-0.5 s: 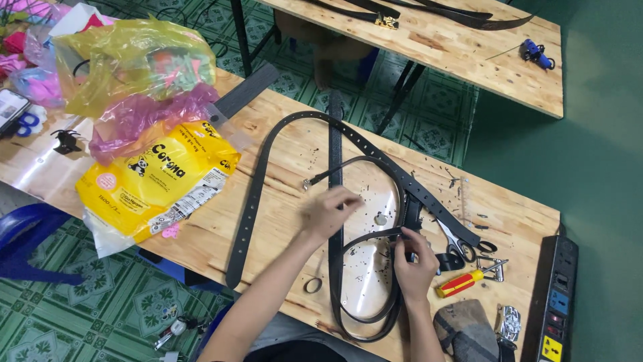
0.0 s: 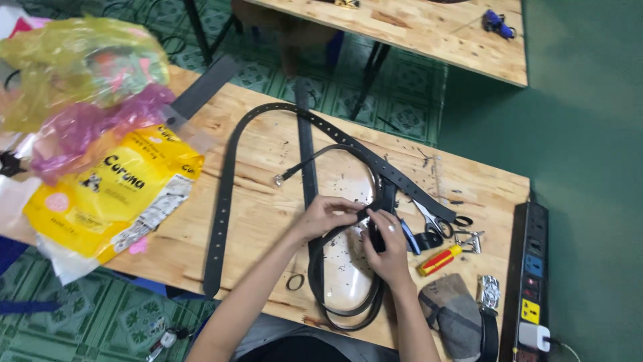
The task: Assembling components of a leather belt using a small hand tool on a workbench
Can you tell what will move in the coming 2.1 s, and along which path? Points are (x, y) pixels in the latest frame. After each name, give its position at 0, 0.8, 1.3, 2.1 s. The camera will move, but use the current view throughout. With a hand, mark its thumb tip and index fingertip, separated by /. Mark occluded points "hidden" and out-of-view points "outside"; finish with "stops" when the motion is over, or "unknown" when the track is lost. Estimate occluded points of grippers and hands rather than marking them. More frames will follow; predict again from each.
left hand: (358, 219)/(363, 203) (350, 224)/(341, 211) (348, 224)/(341, 211) (337, 219)/(354, 214)
right hand: (365, 232)/(369, 211) (395, 218)/(388, 206) (406, 231)/(403, 204) (404, 228)/(395, 212)

